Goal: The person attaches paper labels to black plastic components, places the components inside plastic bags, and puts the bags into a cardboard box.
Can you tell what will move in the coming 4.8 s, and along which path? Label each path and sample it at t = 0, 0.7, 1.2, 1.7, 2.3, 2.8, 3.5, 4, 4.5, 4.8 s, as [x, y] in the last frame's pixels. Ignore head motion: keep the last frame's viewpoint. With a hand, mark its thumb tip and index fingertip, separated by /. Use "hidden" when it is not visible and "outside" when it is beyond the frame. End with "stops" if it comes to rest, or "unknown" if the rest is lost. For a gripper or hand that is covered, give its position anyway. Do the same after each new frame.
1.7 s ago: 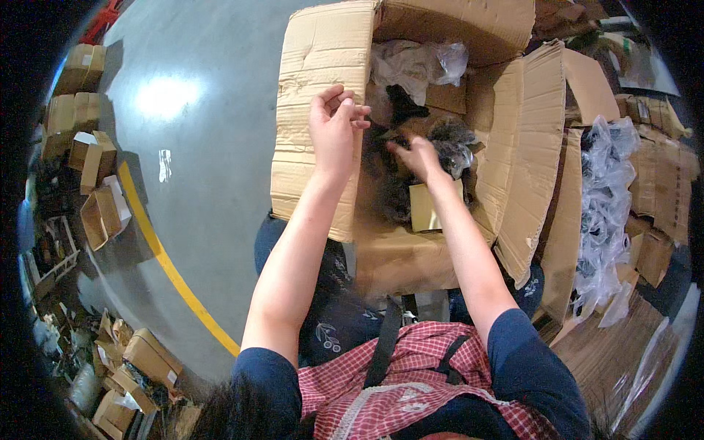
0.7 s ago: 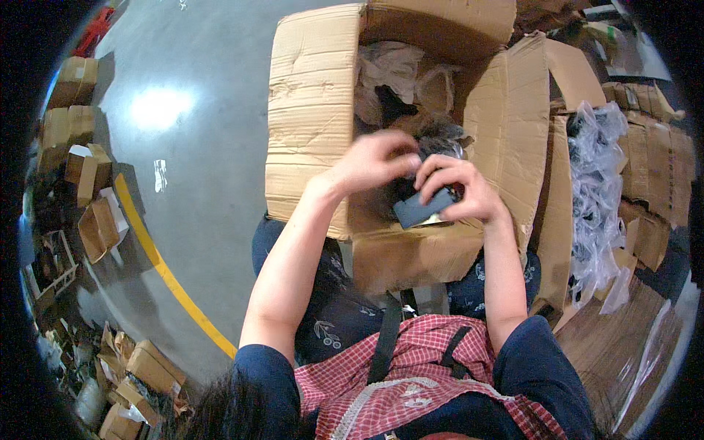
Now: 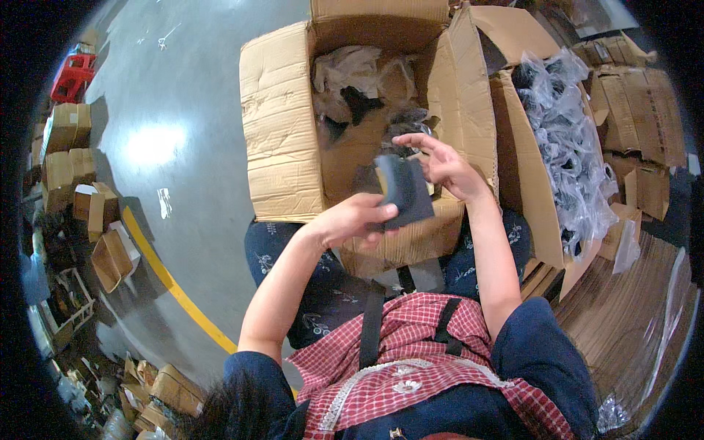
stack of black plastic components: [405, 191] [341, 249] [377, 278] [408, 309] [411, 307] [332, 347] [394, 318] [390, 310] [343, 383] [370, 367]
yellow-backed sheet of labels: [396, 177] [395, 175] [371, 216] [411, 257] [422, 269] [464, 302] [424, 319] [434, 343] [448, 342] [446, 354]
left hand: [393, 207]/[397, 220] [337, 276]/[358, 266] [380, 305]/[393, 297] [405, 329]/[424, 317] [420, 330]/[423, 315] [368, 358]/[371, 331] [413, 343]/[410, 336] [398, 326]/[404, 317] [370, 393]/[377, 366] [391, 381]/[400, 358]
right hand: [428, 178]/[402, 145] [404, 178]/[410, 170] [409, 256]/[402, 225] [453, 282]/[451, 276] [453, 301]/[448, 280] [500, 287]/[495, 279] [451, 309]/[443, 308] [454, 349]/[451, 338] [473, 337]/[483, 315] [466, 342]/[473, 322]

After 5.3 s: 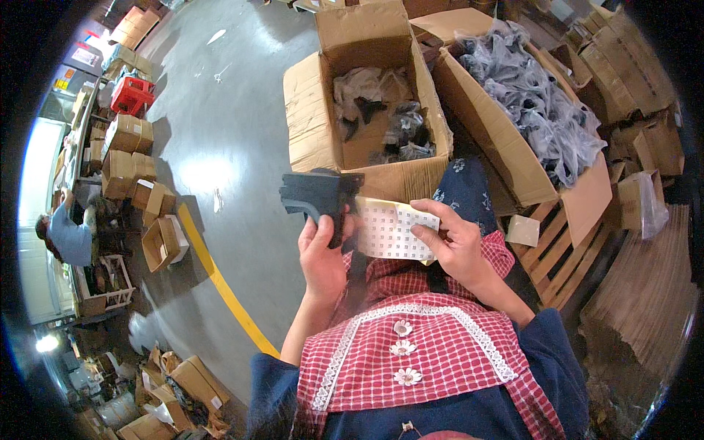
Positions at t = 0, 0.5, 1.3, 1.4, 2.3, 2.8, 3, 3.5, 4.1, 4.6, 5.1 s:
stack of black plastic components: [319, 195] [316, 196] [335, 206] [338, 205] [332, 203] [337, 202] [334, 203] [341, 202] [354, 198] [381, 201] [380, 200]
yellow-backed sheet of labels: [396, 229] [392, 225] [398, 246] [396, 253] [400, 250] [400, 254] [402, 243] [398, 245] [409, 261] [413, 273] [417, 274]
left hand: [325, 218]/[339, 208] [301, 222]/[323, 205] [338, 244]/[350, 215] [334, 247]/[352, 220] [347, 238]/[354, 217] [358, 233]/[364, 220] [361, 235]/[364, 220] [363, 232]/[369, 221] [375, 227]/[376, 227] [396, 238]/[392, 246] [401, 238]/[389, 247]
right hand: [417, 232]/[417, 204] [414, 228]/[416, 202] [383, 241]/[389, 203] [382, 247]/[386, 207] [400, 242]/[387, 237] [397, 241]/[395, 240] [405, 231]/[408, 213] [413, 225]/[412, 211] [420, 223]/[421, 212] [415, 195]/[420, 184] [405, 213]/[400, 201]

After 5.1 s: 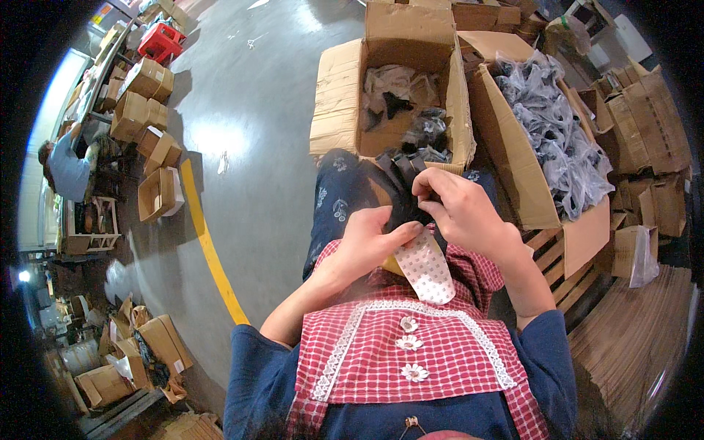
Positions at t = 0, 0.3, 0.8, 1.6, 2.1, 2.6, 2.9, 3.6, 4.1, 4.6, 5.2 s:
stack of black plastic components: [401, 187] [407, 188] [395, 183] [398, 188] [414, 204] [414, 202] [418, 208] [425, 212] [397, 181] [361, 168] [408, 177]
yellow-backed sheet of labels: [422, 266] [421, 266] [427, 256] [425, 262] [435, 267] [438, 269] [440, 272] [443, 274] [426, 238] [407, 102] [398, 124]
left hand: [415, 227]/[400, 235] [414, 224]/[405, 234] [410, 220]/[404, 227] [414, 220]/[404, 230] [424, 233]/[419, 240] [428, 236]/[406, 241] [433, 239]/[415, 242] [432, 242]/[415, 242] [396, 204]/[394, 209] [380, 203]/[377, 205] [390, 211]/[394, 188]
right hand: [425, 202]/[424, 189] [440, 179]/[452, 172] [436, 226]/[439, 205] [441, 244]/[435, 234] [433, 206]/[436, 198] [437, 207]/[446, 201] [432, 208]/[433, 192] [430, 186]/[432, 158] [447, 240]/[448, 230] [383, 179]/[393, 140] [404, 188]/[421, 156]

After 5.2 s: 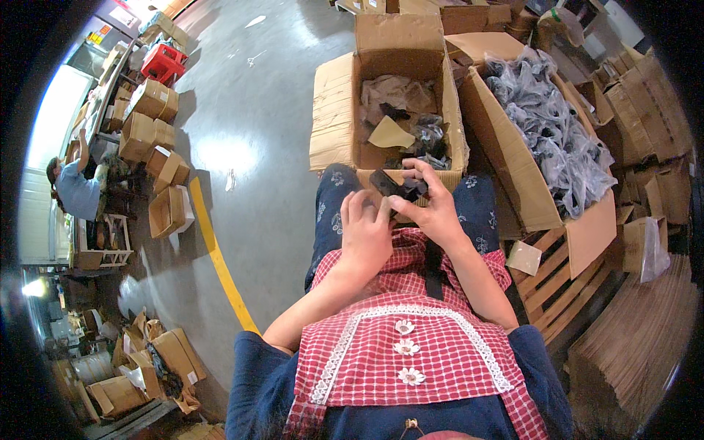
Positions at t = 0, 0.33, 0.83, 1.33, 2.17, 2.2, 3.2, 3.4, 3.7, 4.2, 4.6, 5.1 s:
stack of black plastic components: [398, 188] [433, 197] [433, 242] [431, 225] [414, 215] [414, 215] [408, 225] [402, 218] [395, 219] [403, 228] [408, 235] [402, 190]
left hand: [383, 222]/[386, 199] [373, 209]/[391, 198] [411, 226]/[434, 239] [394, 214]/[407, 203] [389, 204]/[397, 196] [389, 205]/[398, 198] [412, 241]/[412, 210] [399, 221]/[403, 201] [401, 226]/[401, 200] [408, 246]/[414, 217] [413, 240]/[421, 222] [397, 200]/[407, 191]
right hand: [394, 199]/[410, 166] [457, 208]/[441, 166] [461, 254]/[428, 207] [466, 214]/[459, 202] [447, 211]/[445, 201] [449, 211]/[448, 203] [435, 220]/[429, 205] [431, 225]/[430, 214] [422, 253]/[414, 239] [424, 218]/[413, 185] [421, 205]/[414, 190] [412, 184]/[407, 177]

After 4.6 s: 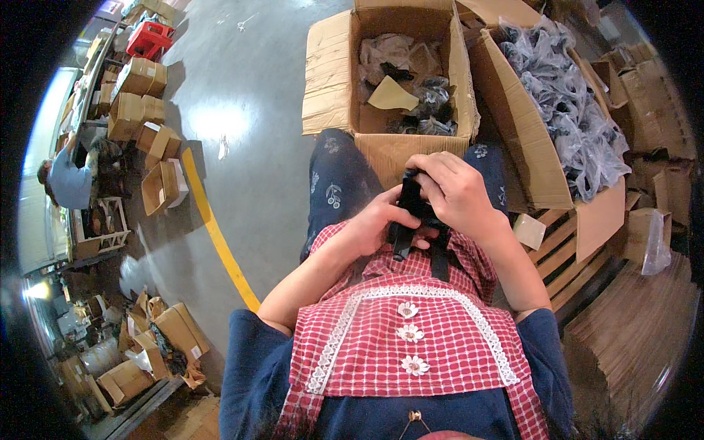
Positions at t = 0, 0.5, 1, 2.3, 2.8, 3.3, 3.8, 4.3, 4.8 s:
stack of black plastic components: [411, 211] [404, 160] [410, 145] [476, 126] [469, 161] [462, 184] [460, 206] [483, 217] [479, 216]
clear plastic bag: [426, 57] [426, 57] [426, 57] [451, 167] [471, 173] [454, 184] [458, 198] [476, 210] [474, 209]
left hand: [417, 216]/[426, 196] [400, 168]/[411, 158] [408, 55]/[401, 49] [425, 124]/[422, 116] [436, 164]/[426, 180] [414, 195]/[413, 176] [431, 193]/[443, 184] [436, 201]/[452, 206] [484, 245]/[492, 250]
right hand: [427, 178]/[421, 162] [417, 152]/[411, 144] [431, 146]/[428, 136] [502, 164]/[513, 133] [490, 191]/[503, 169] [485, 190]/[490, 174] [476, 206]/[476, 192] [495, 249]/[511, 193] [489, 211]/[492, 195]

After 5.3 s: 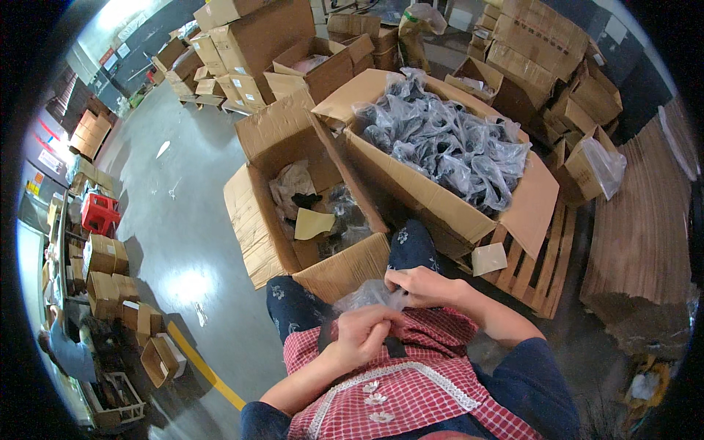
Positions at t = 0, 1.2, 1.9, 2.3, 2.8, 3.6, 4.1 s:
stack of black plastic components: [372, 301] [497, 192] [489, 202] [491, 202] hidden hidden hidden
clear plastic bag: [370, 298] [504, 173] [489, 190] [504, 174] [480, 192] [482, 189] [486, 184]
left hand: [383, 320]/[396, 319] [335, 307]/[338, 304] [332, 308]/[336, 305] [330, 309]/[332, 305] [336, 312]/[336, 308] [342, 311]/[337, 303] [346, 310]/[344, 308]
right hand: [396, 300]/[392, 285] [509, 187]/[509, 184] [509, 200]/[508, 185] [522, 182]/[522, 170] [490, 216]/[492, 200] [492, 204]/[486, 186] [489, 198]/[489, 192]

